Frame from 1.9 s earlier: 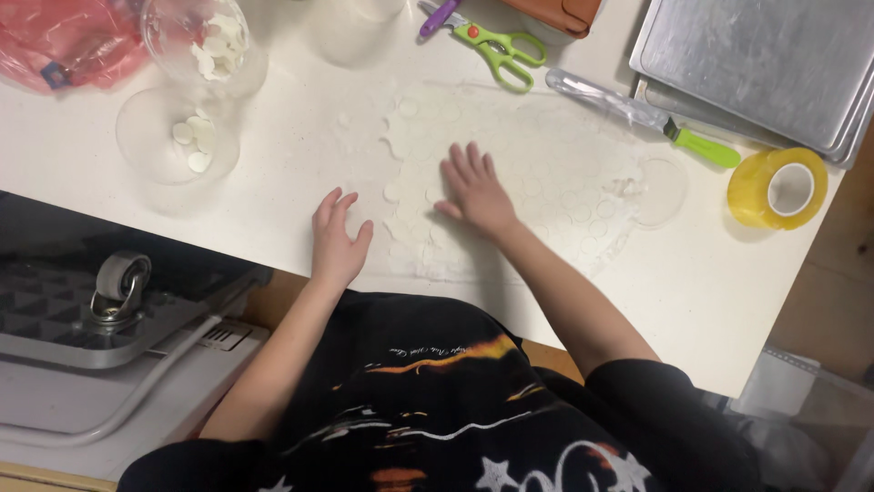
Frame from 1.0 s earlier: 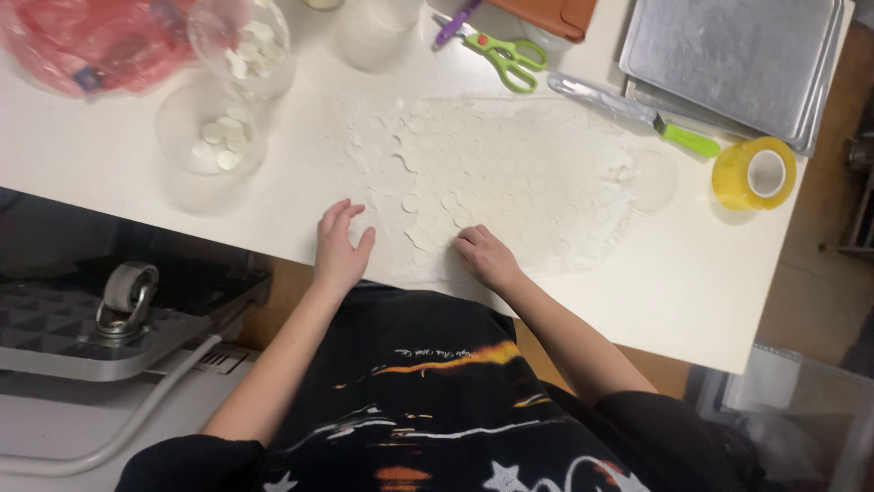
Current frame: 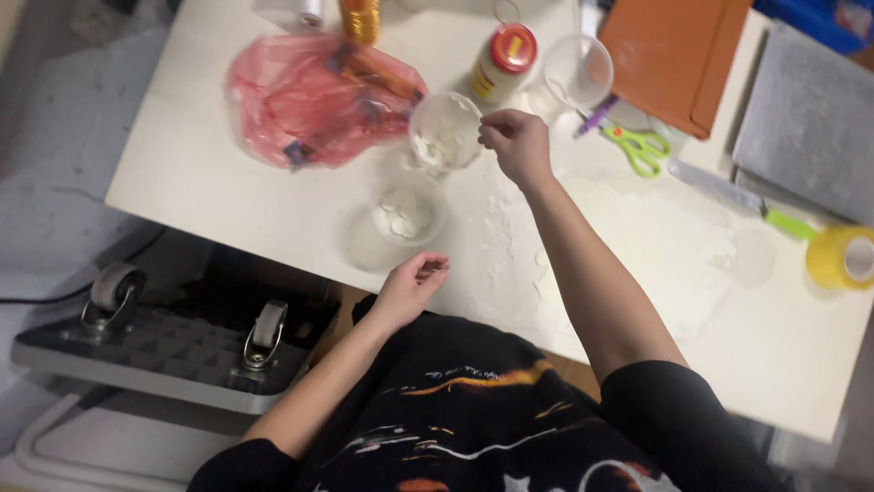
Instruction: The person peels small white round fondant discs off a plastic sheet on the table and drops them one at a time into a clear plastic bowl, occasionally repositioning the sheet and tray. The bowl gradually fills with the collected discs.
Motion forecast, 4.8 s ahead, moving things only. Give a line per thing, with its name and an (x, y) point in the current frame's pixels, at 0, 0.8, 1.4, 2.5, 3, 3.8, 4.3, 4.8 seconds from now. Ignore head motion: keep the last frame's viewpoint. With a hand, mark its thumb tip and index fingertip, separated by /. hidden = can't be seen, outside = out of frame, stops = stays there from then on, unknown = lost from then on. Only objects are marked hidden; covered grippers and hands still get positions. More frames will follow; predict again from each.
clear plastic sheet with white fondant: (601, 257) (589, 251) (618, 252) (611, 252) (608, 249) (614, 255) (596, 247) (626, 254)
white fondant scrap: hidden hidden (574, 258) (584, 262) (547, 196) hidden hidden hidden
white fondant disc: hidden hidden hidden hidden hidden hidden (543, 284) (602, 297)
left hand: (443, 273)/(446, 261) (525, 261)/(489, 247) (547, 266)/(558, 247) (538, 259)/(541, 252) (542, 253)/(536, 251) (531, 250)/(526, 245) (529, 275)/(514, 272) (575, 276)/(586, 270)
right hand: (482, 127)/(480, 120) (587, 289)/(578, 281) (584, 252)/(568, 245) (608, 254)/(595, 254) (574, 172)/(563, 180) (509, 221)/(507, 209) (592, 303)/(586, 296) (614, 268)/(589, 256)

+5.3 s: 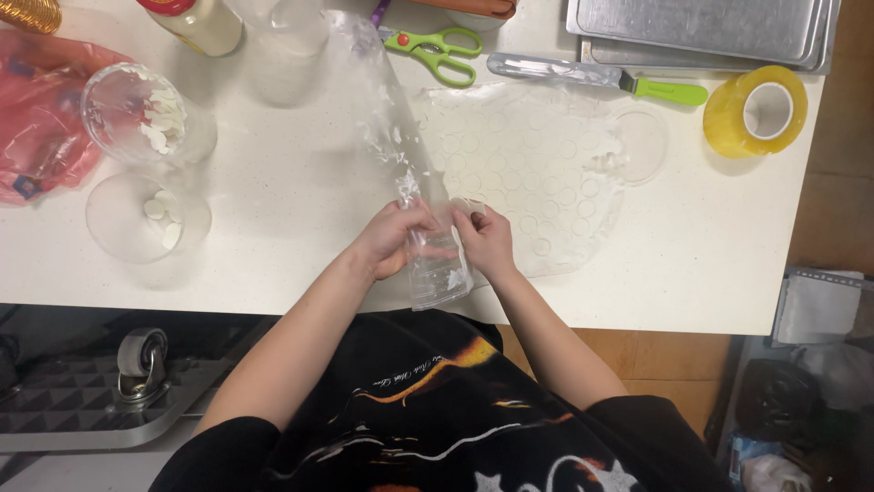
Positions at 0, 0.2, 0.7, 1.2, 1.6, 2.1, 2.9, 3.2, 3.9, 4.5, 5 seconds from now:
clear plastic sheet with white fondant: (489, 178) (489, 178) (471, 185) (446, 188) stops
white fondant disc: (455, 230) (458, 222) (464, 200) (322, 215) (265, 212) (221, 161) (254, 138) (240, 141) (237, 152) (244, 148) (229, 153)
left hand: (431, 219)/(423, 216) (417, 222)/(417, 216) (356, 216)/(345, 204) (307, 216)/(312, 206) (189, 211)/(201, 209) (174, 157)/(190, 145) (195, 122)/(192, 104) (216, 141)/(223, 132) (213, 150)/(231, 152) (207, 147)/(207, 140) (202, 152)/(218, 152)
right hand: (453, 210)/(450, 205) (460, 204)/(454, 205) (463, 182)/(458, 189) (320, 213)/(331, 222) (247, 212)/(257, 219) (199, 144)/(203, 131) (251, 130)/(246, 104) (239, 129)/(243, 110) (229, 143)/(231, 141) (240, 138)/(241, 136) (227, 143)/(232, 143)

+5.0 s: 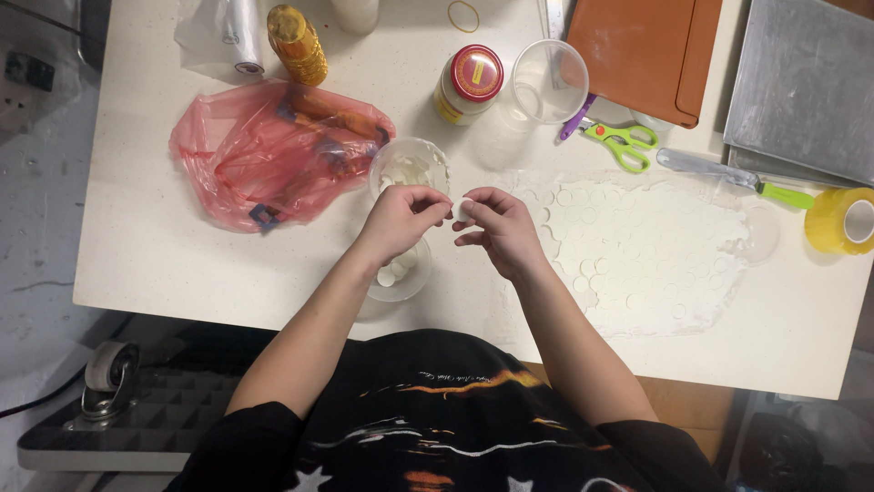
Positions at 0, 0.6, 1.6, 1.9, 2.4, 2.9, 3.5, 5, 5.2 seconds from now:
left hand: (445, 208)/(451, 208) (445, 212)/(448, 215) (393, 195)/(392, 180) (470, 258)/(471, 245) (506, 295)/(470, 270) (533, 309)/(525, 301) (554, 313)/(557, 297) (549, 316)/(552, 306) (543, 314)/(548, 305)
right hand: (468, 203)/(464, 202) (465, 203)/(462, 202) (402, 259)/(403, 238) (542, 298)/(544, 289) (600, 294)/(601, 285) (588, 302)/(579, 294) (577, 325)/(574, 291) (573, 298)/(567, 291) (574, 299)/(566, 293)

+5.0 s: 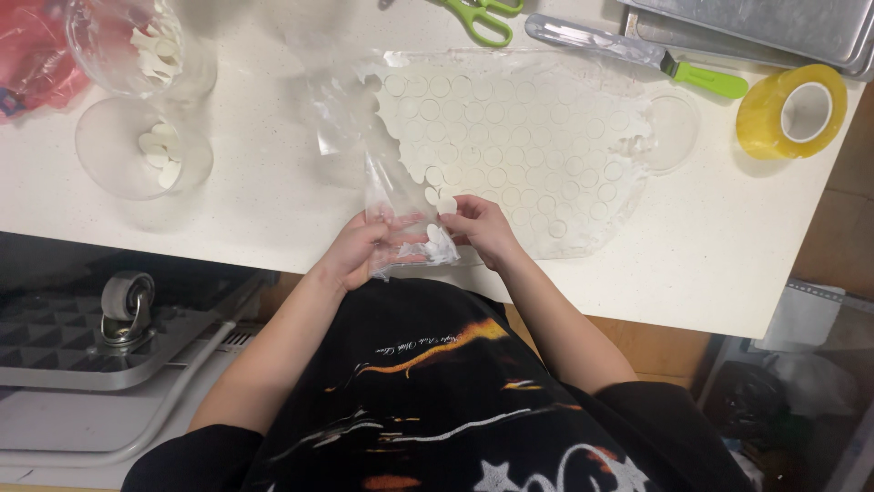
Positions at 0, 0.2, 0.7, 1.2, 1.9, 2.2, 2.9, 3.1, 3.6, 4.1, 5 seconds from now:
clear plastic sheet with white fondant: (494, 156) (494, 158) (483, 154) (469, 158) stops
white fondant disc: (447, 206) (445, 210) (459, 212) (374, 193) (230, 185) (219, 170) (248, 146) (232, 146) (230, 154) stops
left hand: (392, 232)/(395, 220) (388, 230)/(401, 221) (364, 209)/(341, 192) (356, 216)/(358, 206) (214, 207)/(223, 206) (192, 196)/(197, 194) (190, 109)/(199, 101) (196, 157)/(217, 155) (205, 162)/(222, 163) (206, 160)/(222, 166) (98, 80)/(79, 43)
right hand: (443, 216)/(442, 209) (445, 217)/(442, 211) (461, 201)/(454, 200) (384, 192)/(382, 185) (237, 182)/(239, 184) (222, 171)/(224, 171) (254, 149)/(256, 148) (243, 149)/(245, 146) (230, 155)/(233, 154) (233, 158)/(233, 155) (225, 166)/(233, 154)

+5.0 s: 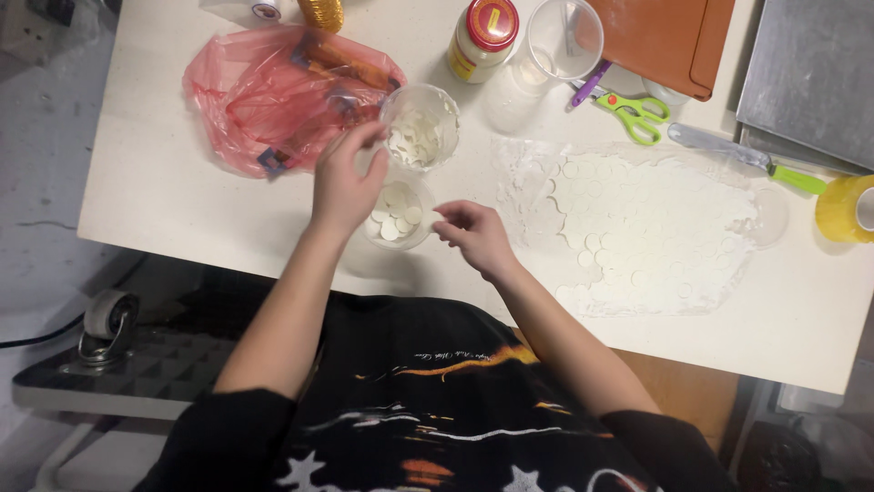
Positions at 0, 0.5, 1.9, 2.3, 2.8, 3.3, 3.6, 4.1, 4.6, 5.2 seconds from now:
clear plastic sheet with white fondant: (621, 230) (621, 230) (639, 230) (644, 227) (629, 225) (621, 226) stops
white fondant disc: hidden hidden (583, 255) (578, 256) (578, 259) (605, 254) (565, 244) (422, 199) (440, 167) (451, 153)
left hand: (385, 156)/(384, 130) (408, 274)/(409, 269) (547, 261)/(558, 238) (541, 265)/(542, 256) (531, 259)/(534, 253) (514, 251)/(492, 224) (560, 256)/(553, 249) (418, 216)/(417, 214) (420, 172)/(427, 169) (416, 151)/(414, 143)
right hand: (435, 224)/(436, 215) (523, 230)/(526, 219) (580, 264)/(589, 241) (575, 267)/(579, 244) (576, 267)/(581, 254) (607, 239)/(598, 245) (573, 229)/(564, 234) (429, 126)/(437, 137) (439, 162)/(434, 161) (448, 154)/(444, 153)

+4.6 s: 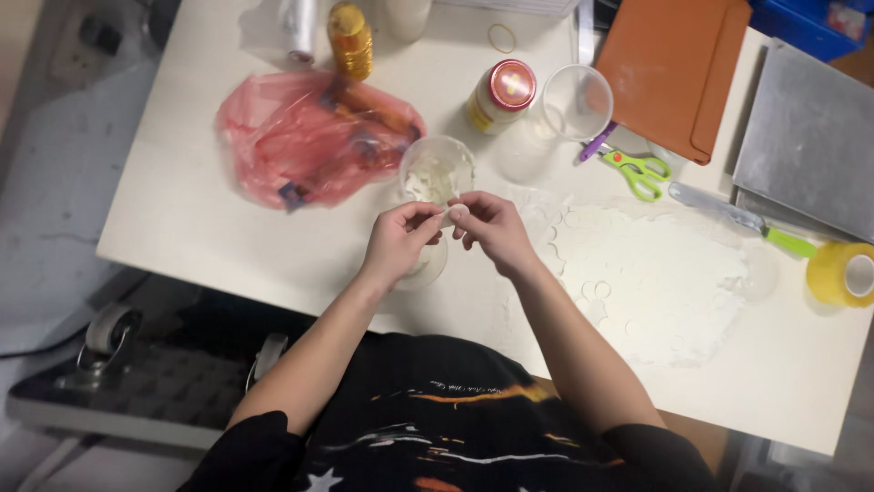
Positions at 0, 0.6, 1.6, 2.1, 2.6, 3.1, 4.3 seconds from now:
white fondant disc: (456, 213) (467, 199) (462, 221) (468, 238) (482, 259) (463, 270) hidden
left hand: (437, 217)/(443, 214) (434, 195)/(432, 187) (457, 205)/(459, 186) (440, 181)/(449, 164) (434, 196)/(446, 177) (423, 185)/(448, 169) (525, 250)/(494, 214)
right hand: (456, 210)/(450, 207) (464, 201)/(460, 199) (455, 229)/(450, 216) (463, 241)/(456, 224) (477, 263)/(473, 245) (455, 270)/(460, 269) (604, 327)/(600, 316)

